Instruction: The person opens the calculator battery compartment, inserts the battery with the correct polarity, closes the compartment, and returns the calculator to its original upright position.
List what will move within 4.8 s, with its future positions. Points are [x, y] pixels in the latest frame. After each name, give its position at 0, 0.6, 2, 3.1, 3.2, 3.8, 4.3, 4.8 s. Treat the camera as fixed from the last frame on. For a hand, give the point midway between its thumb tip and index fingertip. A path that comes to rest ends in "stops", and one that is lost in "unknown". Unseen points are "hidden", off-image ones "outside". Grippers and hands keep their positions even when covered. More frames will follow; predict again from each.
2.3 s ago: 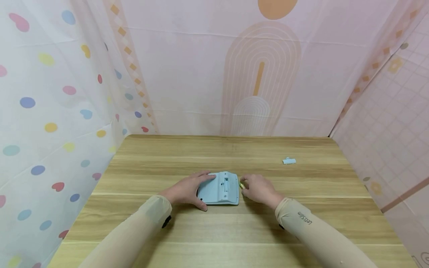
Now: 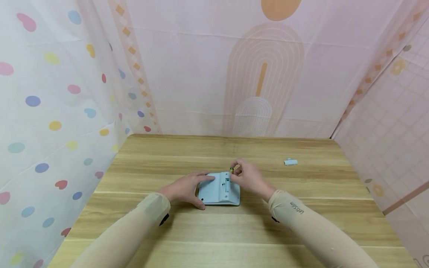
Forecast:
green battery: [232, 170] [228, 182] stops
right hand: [221, 173] [217, 178] [216, 189] stops

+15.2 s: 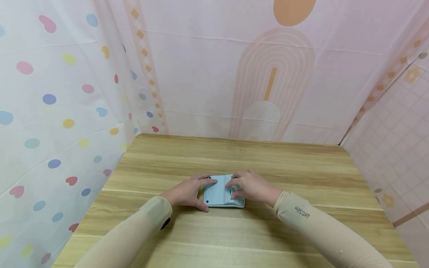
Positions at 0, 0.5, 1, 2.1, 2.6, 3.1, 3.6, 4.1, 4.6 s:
light blue battery cover: [231, 190] [232, 190] [232, 190] [234, 187] [236, 186] [235, 187] [238, 185] stops

